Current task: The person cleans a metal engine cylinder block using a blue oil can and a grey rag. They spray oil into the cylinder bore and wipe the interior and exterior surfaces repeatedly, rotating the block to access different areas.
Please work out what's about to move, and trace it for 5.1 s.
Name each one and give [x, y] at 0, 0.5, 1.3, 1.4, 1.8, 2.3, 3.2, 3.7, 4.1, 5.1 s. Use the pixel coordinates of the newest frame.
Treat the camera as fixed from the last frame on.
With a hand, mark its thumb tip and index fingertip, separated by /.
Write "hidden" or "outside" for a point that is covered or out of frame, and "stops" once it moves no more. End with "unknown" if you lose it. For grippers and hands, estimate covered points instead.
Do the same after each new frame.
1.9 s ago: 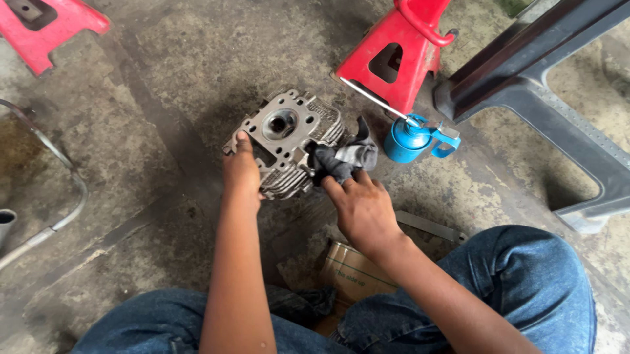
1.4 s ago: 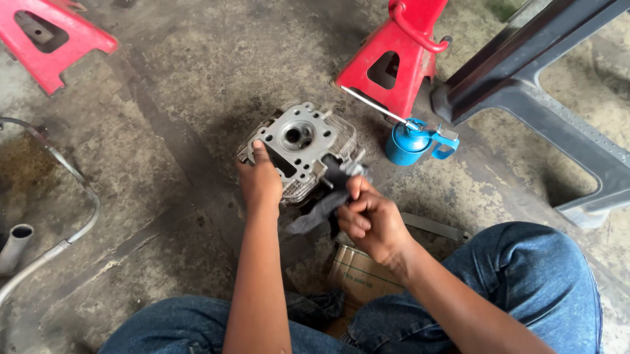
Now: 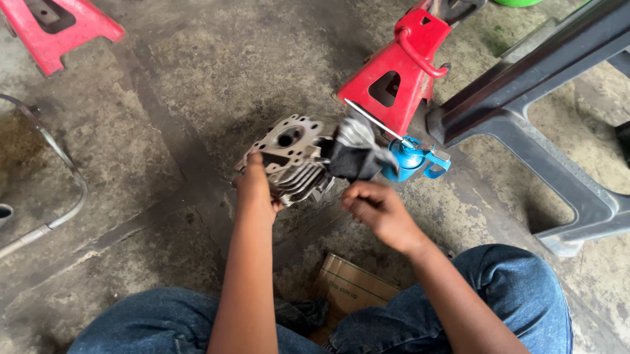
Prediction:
finned metal engine cylinder block: [287, 160] [283, 148] [298, 169] [298, 169] [306, 156] [290, 147] [259, 138] [247, 124] [236, 114] [243, 112]
dark grey rag: [358, 152] [368, 231] [334, 229] stops
blue oil can with long spout: [405, 159] [405, 159] [405, 159] [405, 159] [405, 159] [405, 152] [393, 174] [373, 180] [369, 175] [357, 169]
left hand: [255, 152]/[258, 169] [231, 166]/[263, 164] [215, 175]/[191, 150] [234, 180]/[219, 143] [303, 189]/[266, 155] [279, 173]/[242, 156] [234, 144]/[211, 135] [218, 122]/[196, 109] [199, 112]/[182, 104] [200, 105]/[197, 94]
right hand: [349, 204]/[346, 208] [404, 208]/[400, 225] [340, 280]/[308, 241] [349, 296]/[306, 235] [361, 219]/[369, 198] [451, 146]/[447, 153] [423, 164]/[417, 173] [407, 169]/[402, 176] [406, 160]/[407, 178] [392, 157]/[391, 176]

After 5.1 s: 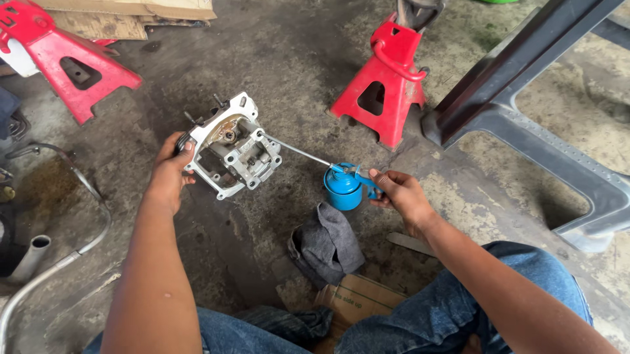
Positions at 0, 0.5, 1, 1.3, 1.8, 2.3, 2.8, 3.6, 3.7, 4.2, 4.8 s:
blue oil can with long spout: [344, 187] [343, 185] [343, 186] [344, 187] [366, 170] stops
left hand: [192, 145]/[191, 136] [193, 142]/[190, 133] [193, 141]/[189, 133] [194, 142]/[189, 134] [195, 142]/[191, 134] [197, 147]/[192, 138] [198, 148]/[193, 139] [199, 149]/[190, 136] [200, 149]/[191, 138] [201, 149]/[191, 137] [204, 154]/[192, 141]
right hand: [372, 171]/[376, 190] [373, 171]/[378, 190] [371, 173]/[378, 191] [371, 174]/[378, 192] [397, 158]/[397, 172] [347, 188]/[333, 154] [266, 188]/[271, 185] [256, 179]/[271, 178] [249, 157]/[265, 166] [260, 175]/[274, 176] [277, 105]/[268, 117]

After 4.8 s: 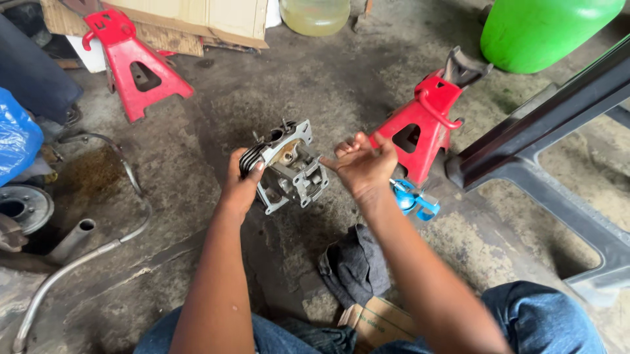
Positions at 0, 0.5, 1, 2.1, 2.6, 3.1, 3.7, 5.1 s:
dark grey rag: [353, 265] [353, 265] [353, 265] [372, 276] [353, 269] [358, 251] [337, 225] [335, 226]
left hand: [262, 164]/[251, 151] [269, 170]/[254, 155] [268, 169]/[258, 154] [260, 159]/[252, 149] [258, 155]/[252, 146] [259, 155]/[252, 146] [270, 155]/[262, 140] [272, 156]/[263, 142]
right hand: [349, 131]/[339, 140] [341, 216]/[358, 211] [372, 194]/[363, 210] [376, 270]/[375, 255] [394, 280]/[397, 268] [355, 309]/[350, 298] [334, 161]/[336, 158] [329, 167]/[333, 161]

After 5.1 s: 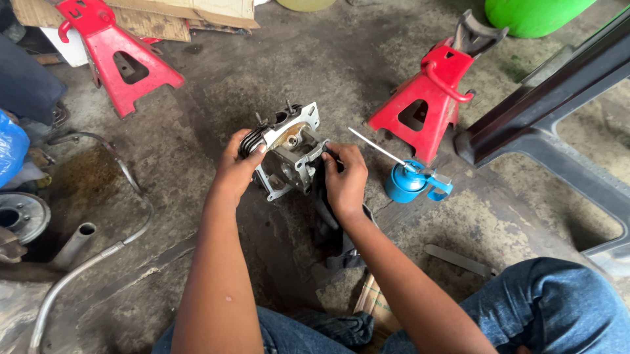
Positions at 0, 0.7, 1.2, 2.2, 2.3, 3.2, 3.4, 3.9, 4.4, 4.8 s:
finned metal engine cylinder block: [285, 151] [289, 150] [292, 154] [305, 172] [306, 171] [310, 162] stops
dark grey rag: [335, 216] [334, 210] [335, 216] [349, 234] [341, 234] [332, 225] [335, 226] [336, 228] [342, 225] [333, 226]
left hand: [264, 147]/[253, 132] [267, 147]/[255, 131] [272, 149]/[261, 130] [278, 190]/[268, 150] [280, 192]/[270, 151] [304, 181]/[286, 135] [306, 180]/[286, 134] [303, 180]/[286, 134] stops
right hand: [326, 155]/[330, 149] [333, 149]/[337, 148] [333, 159]/[338, 158] [332, 200]/[342, 193] [340, 193]/[346, 190] [344, 182]/[350, 170] [347, 178]/[352, 168] [349, 172]/[346, 170] [351, 169]/[352, 168] [344, 182]/[347, 170]

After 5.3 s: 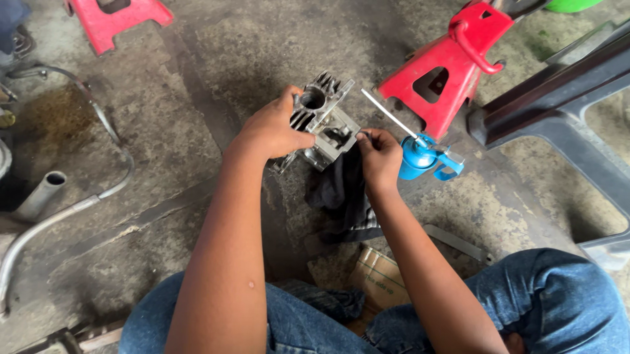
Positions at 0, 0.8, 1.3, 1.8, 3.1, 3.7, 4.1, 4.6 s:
finned metal engine cylinder block: [321, 121] [323, 120] [323, 121] [321, 121] [319, 118] [314, 118] [297, 103] [293, 103]
dark grey rag: [345, 194] [347, 193] [347, 193] [346, 192] [367, 201] [369, 218] stops
left hand: [311, 143]/[294, 89] [309, 144]/[297, 91] [310, 143]/[298, 89] [309, 143]/[295, 88] [306, 140]/[297, 85] [303, 133]/[294, 85] [276, 100]/[269, 75] [271, 99]/[267, 80]
right hand: [358, 135]/[361, 133] [362, 134]/[363, 133] [362, 135]/[362, 134] [360, 137]/[361, 135] [402, 162]/[390, 169] [461, 138]/[455, 131] [452, 153]/[458, 168] [447, 153]/[443, 165]

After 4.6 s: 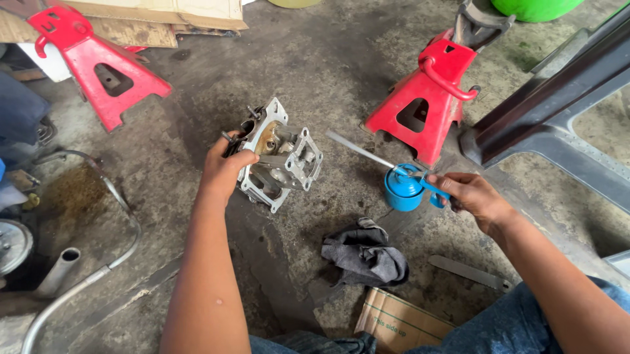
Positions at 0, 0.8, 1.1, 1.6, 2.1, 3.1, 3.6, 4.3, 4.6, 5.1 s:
finned metal engine cylinder block: [275, 154] [262, 158] [267, 159] [268, 156] [269, 155] [269, 154] [270, 155] [270, 154] [265, 153] [267, 158]
dark grey rag: [365, 256] [365, 256] [365, 256] [365, 256] [365, 256] [365, 256] [365, 256] [296, 196] [287, 176] [321, 241]
blue oil can with long spout: [405, 187] [374, 196] [366, 198] [368, 194] [368, 193] [369, 193] [394, 170] [388, 172] stops
left hand: [251, 156]/[248, 137] [239, 158]/[237, 144] [243, 159]/[239, 142] [245, 156]/[243, 142] [246, 156]/[244, 142] [246, 155]/[244, 141] [247, 156]/[243, 140] [247, 157]/[243, 140] [250, 157]/[244, 139] [250, 157]/[239, 136]
right hand: [433, 180]/[433, 192] [410, 176]/[415, 194] [399, 181]/[405, 201] [402, 178]/[412, 198] [399, 176]/[408, 197] [401, 176]/[406, 195] [432, 165]/[428, 173] [313, 205]/[309, 197] [292, 186]/[295, 175] [350, 260]/[355, 258]

